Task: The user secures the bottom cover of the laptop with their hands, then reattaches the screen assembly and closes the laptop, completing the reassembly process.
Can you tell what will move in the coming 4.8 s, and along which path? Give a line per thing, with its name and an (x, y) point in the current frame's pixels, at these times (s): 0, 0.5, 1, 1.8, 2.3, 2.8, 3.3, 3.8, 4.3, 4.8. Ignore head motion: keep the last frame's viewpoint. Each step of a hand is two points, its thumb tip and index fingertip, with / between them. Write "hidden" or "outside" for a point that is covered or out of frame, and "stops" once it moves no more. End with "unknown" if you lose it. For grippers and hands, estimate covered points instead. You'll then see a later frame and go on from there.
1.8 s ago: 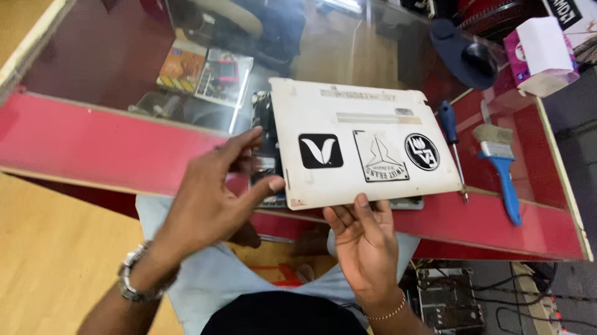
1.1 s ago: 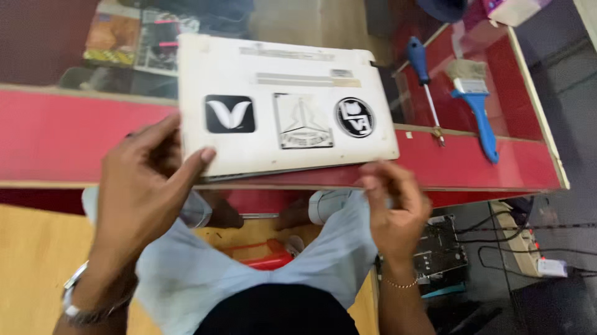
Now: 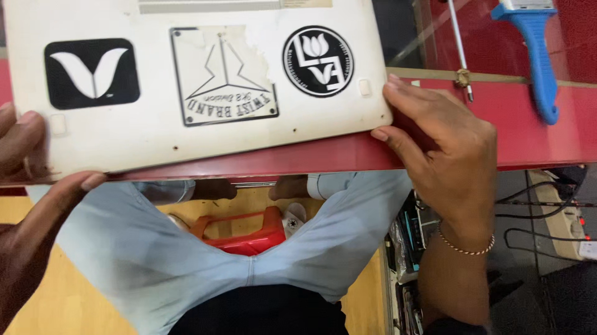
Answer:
white laptop with stickered bottom cover: (201, 56) (221, 52) (213, 39) (207, 60) (179, 53) (192, 70) (173, 27) (185, 33) (198, 62) (168, 67)
right hand: (373, 130)/(387, 91) (385, 122)/(387, 93) (360, 125)/(364, 86) (337, 147)/(385, 83) (248, 240)/(312, 195) unknown

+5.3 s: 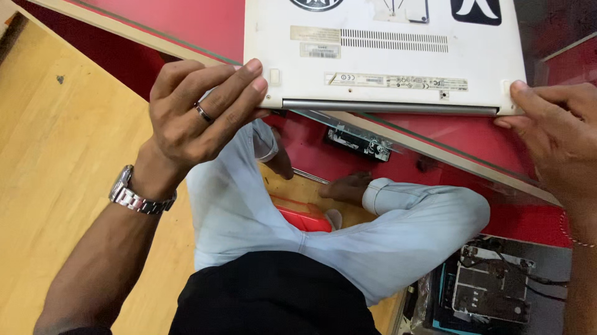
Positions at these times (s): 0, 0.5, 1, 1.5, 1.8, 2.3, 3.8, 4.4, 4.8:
white laptop with stickered bottom cover: (384, 39) (384, 31) (379, 33) (376, 37) (381, 37) (389, 32) outside outside outside
left hand: (269, 106)/(262, 87) (284, 106)/(277, 88) (263, 125)/(269, 82) (257, 122)/(267, 94) (278, 134)/(281, 101) (270, 107)/(291, 100) (325, 22)/(345, 8) (328, 42)/(344, 33) (319, 77)/outside
right hand: (507, 119)/(515, 96) (501, 122)/(521, 94) (513, 124)/(520, 93) (517, 119)/(522, 97) (513, 125)/(511, 108) (499, 121)/(502, 109) (447, 29)/(436, 33) (412, 45)/(413, 43) (373, 33)/(357, 40)

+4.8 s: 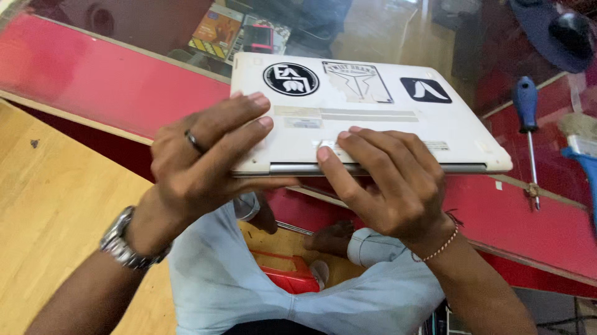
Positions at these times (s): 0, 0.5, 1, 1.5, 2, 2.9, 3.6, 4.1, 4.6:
white laptop with stickered bottom cover: (362, 112) (350, 100) (336, 99) (339, 98) (349, 99) (356, 85) (353, 78) (359, 77) (357, 93)
left hand: (296, 180)/(266, 125) (293, 169)/(269, 117) (289, 169)/(272, 129) (284, 180)/(273, 146) (281, 201)/(282, 142) (230, 152)/(284, 127) (251, 148)/(269, 113) (241, 153)/(269, 123) (270, 183)/(268, 154)
right hand: (335, 150)/(324, 156) (294, 147)/(285, 145) (280, 166)/(274, 151) (284, 167)/(281, 158) (305, 157)/(305, 151) (312, 138)/(309, 134) (313, 128)/(306, 124) (304, 136)/(296, 129) (295, 171)/(284, 152)

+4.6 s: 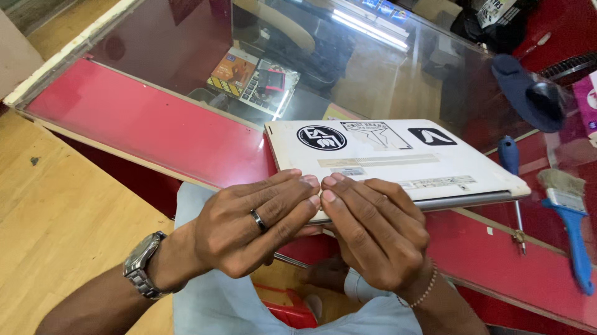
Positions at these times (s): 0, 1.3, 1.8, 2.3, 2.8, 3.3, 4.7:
white laptop with stickered bottom cover: (387, 163) (362, 183) (301, 187) (319, 188) (337, 201) (340, 215) (346, 206)
left hand: (313, 229)/(314, 206) (300, 255)/(296, 286) (179, 222)/(182, 239) (271, 271)/(257, 280) (385, 265)/(401, 255) (391, 264)/(407, 257) (402, 314)/(403, 283)
right hand: (334, 220)/(324, 203) (312, 262)/(308, 262) (397, 274)/(429, 244) (400, 258)/(403, 260) (411, 271)/(404, 262) (409, 271)/(401, 267) (397, 305)/(405, 305)

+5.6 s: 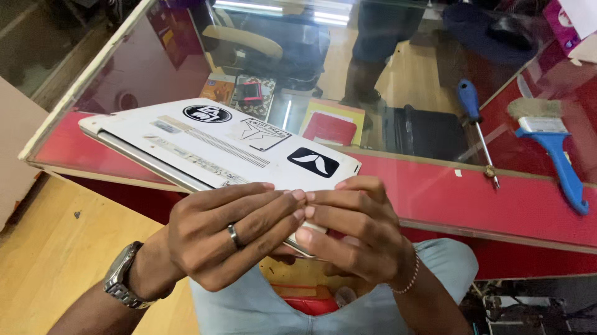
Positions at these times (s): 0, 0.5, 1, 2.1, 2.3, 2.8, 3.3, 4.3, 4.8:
white laptop with stickered bottom cover: (229, 156) (224, 162) (212, 157) (173, 153) (170, 155) (174, 154) (169, 152) (152, 175) (120, 196)
left hand: (300, 256)/(306, 216) (292, 250)/(308, 224) (243, 251)/(237, 244) (247, 314)/(225, 246) (257, 312)/(231, 249) (255, 323)/(243, 254) outside/(229, 258) (119, 314)/(143, 295) outside/(3, 304)
right hand: (305, 237)/(305, 241) (314, 246)/(317, 239) (269, 264)/(266, 225) (272, 253)/(253, 232) (271, 254)/(254, 232) (268, 251)/(257, 230) (247, 285)/(250, 259) (264, 271)/(258, 245) (260, 235)/(257, 233)

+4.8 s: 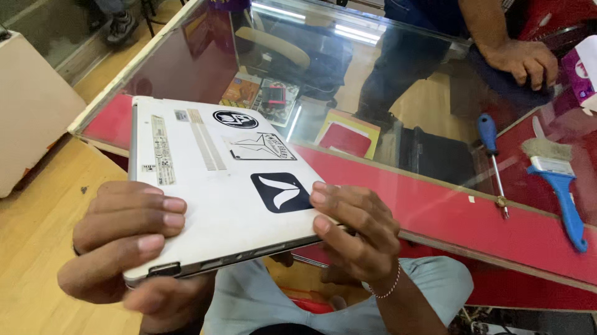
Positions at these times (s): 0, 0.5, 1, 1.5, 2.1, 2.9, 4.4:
white laptop with stickered bottom cover: (224, 177) (221, 167) (234, 178) (228, 182) (284, 149) (303, 170) (297, 166)
left hand: (130, 316)/(143, 251) (90, 266)/(105, 244) (28, 205)/(85, 189) (60, 131)/(95, 132) (181, 72)/(197, 78) (198, 133)/(197, 122) (238, 222)/(221, 188)
right hand: (315, 227)/(319, 225) (305, 242)/(315, 209) (302, 284)/(309, 255) (291, 251)/(309, 205) (322, 216)/(325, 188) (321, 225)/(320, 214) (307, 225)/(315, 200)

